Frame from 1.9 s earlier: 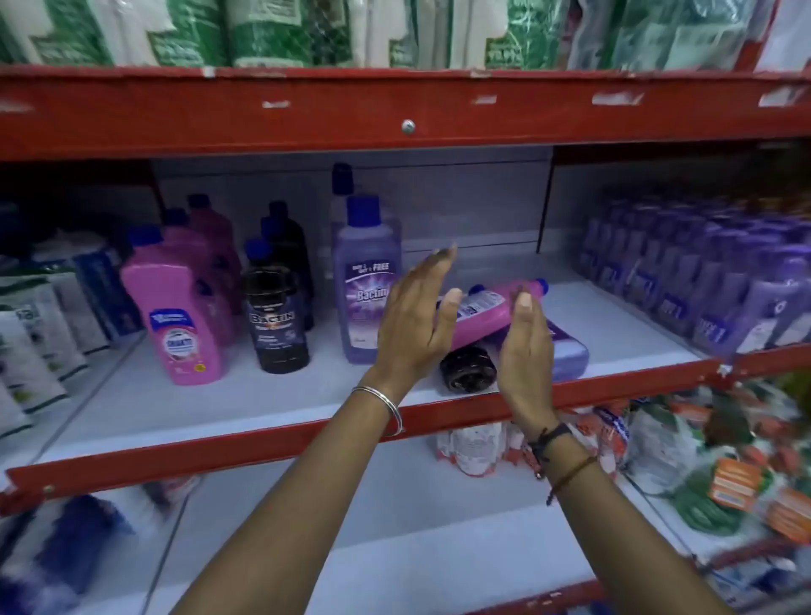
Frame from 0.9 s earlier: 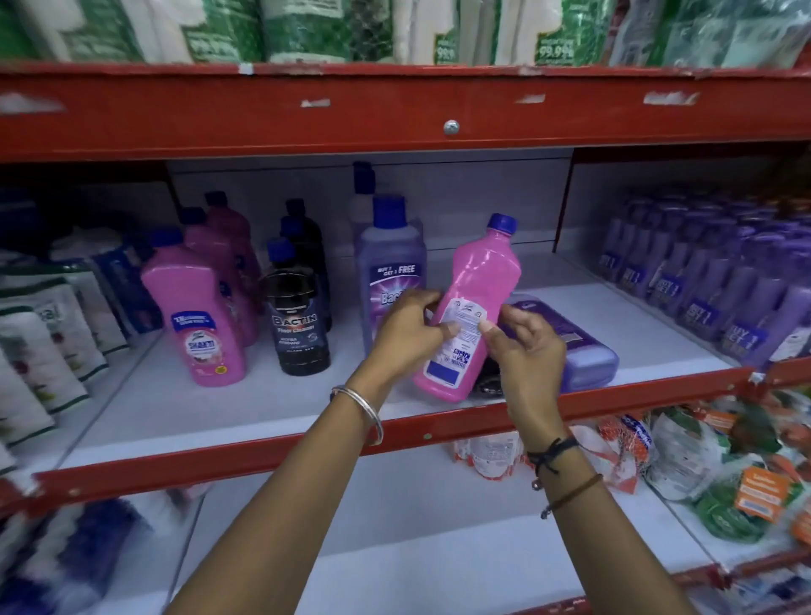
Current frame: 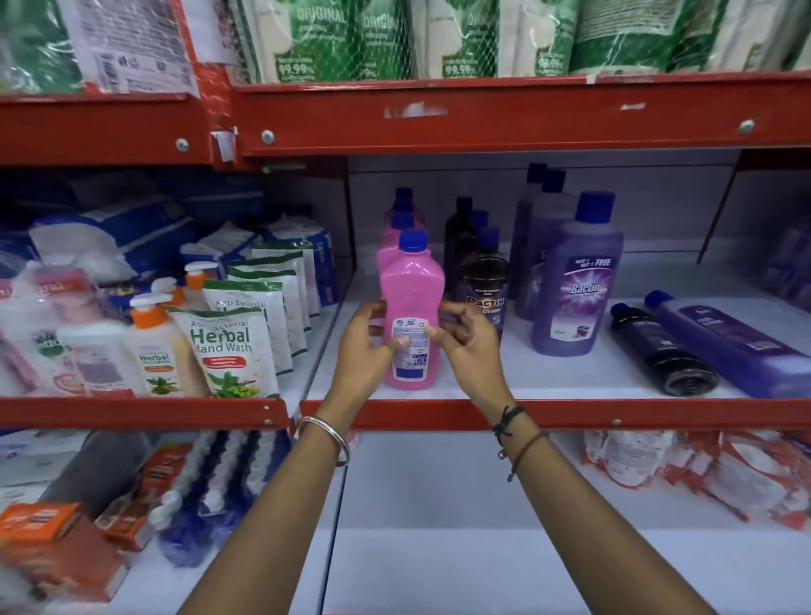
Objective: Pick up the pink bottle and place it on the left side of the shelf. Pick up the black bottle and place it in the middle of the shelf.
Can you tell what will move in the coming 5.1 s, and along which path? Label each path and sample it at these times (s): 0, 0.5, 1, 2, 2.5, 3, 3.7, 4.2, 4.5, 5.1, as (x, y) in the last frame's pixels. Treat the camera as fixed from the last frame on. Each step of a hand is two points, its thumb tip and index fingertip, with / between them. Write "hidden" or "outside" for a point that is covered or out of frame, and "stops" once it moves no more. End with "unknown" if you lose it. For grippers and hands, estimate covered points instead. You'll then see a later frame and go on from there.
black bottle with blue cap: (661, 351) (661, 351) (661, 351) (661, 351) (661, 343) (634, 312) (501, 324) stops
left hand: (410, 332)/(393, 303) (384, 332)/(386, 315) (391, 333)/(380, 306) (624, 339)/(617, 317) (656, 348)/(626, 328) (616, 349)/(605, 295) (471, 356)/(475, 320) (501, 352)/(475, 313) (483, 358)/(474, 318) (640, 329)/(633, 300)
right hand: (427, 328)/(435, 307) (425, 324)/(427, 312) (416, 333)/(423, 318) (659, 330)/(651, 318) (688, 348)/(687, 346) (637, 337)/(644, 309) (511, 348)/(534, 321) (514, 343)/(505, 326) (520, 340)/(516, 323) (662, 323)/(657, 313)

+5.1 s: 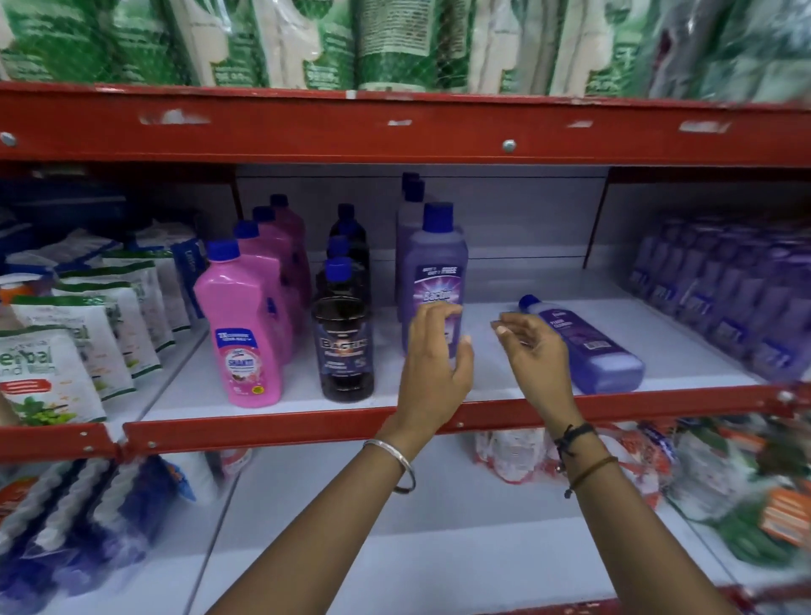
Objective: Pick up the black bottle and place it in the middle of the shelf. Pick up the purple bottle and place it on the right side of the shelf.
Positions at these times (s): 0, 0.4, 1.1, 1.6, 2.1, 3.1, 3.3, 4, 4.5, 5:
black bottle with blue cap: (342, 334) (342, 334) (342, 334) (342, 334) (342, 334) (342, 334) (342, 334) (342, 334) (343, 343) (334, 348)
purple bottle with blue cap: (587, 346) (578, 347) (556, 312) (458, 316) (465, 318) (456, 316) (460, 318) stops
left hand: (465, 336)/(460, 309) (563, 340)/(532, 332) (552, 333)/(523, 299) (459, 349)/(436, 305) (456, 361)/(442, 326) (445, 340)/(425, 297) (447, 351)/(427, 304) (306, 346)/(315, 308) (290, 367)/(313, 324) (180, 361)/(198, 328)
right hand: (499, 328)/(498, 319) (598, 331)/(608, 331) (564, 337)/(566, 320) (470, 350)/(484, 318) (492, 332)/(474, 333) (516, 327)/(487, 318) (521, 337)/(495, 322) (377, 347)/(380, 322) (386, 358)/(374, 333) (333, 390)/(337, 342)

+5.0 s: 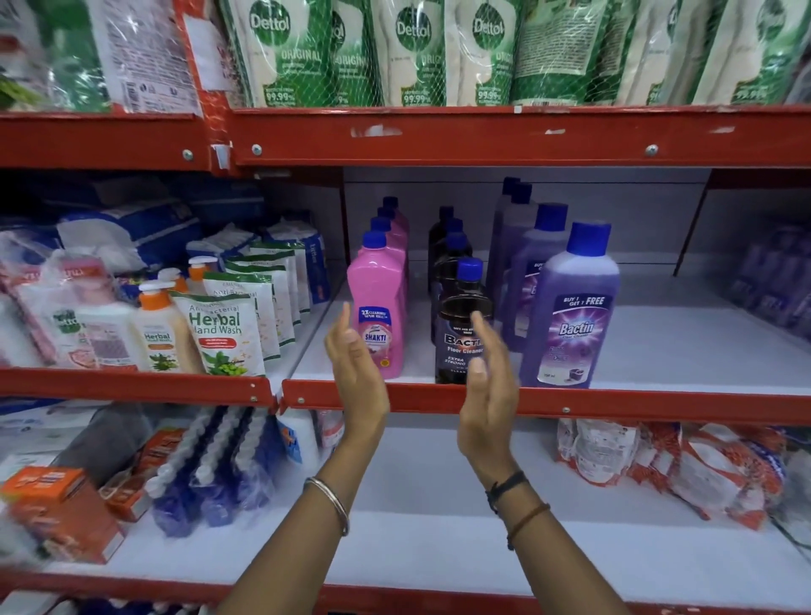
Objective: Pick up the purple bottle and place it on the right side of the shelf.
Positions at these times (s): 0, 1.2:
left hand: (350, 324)/(352, 302) (338, 333)/(333, 304)
right hand: (478, 356)/(473, 318) (409, 327)/(402, 314)

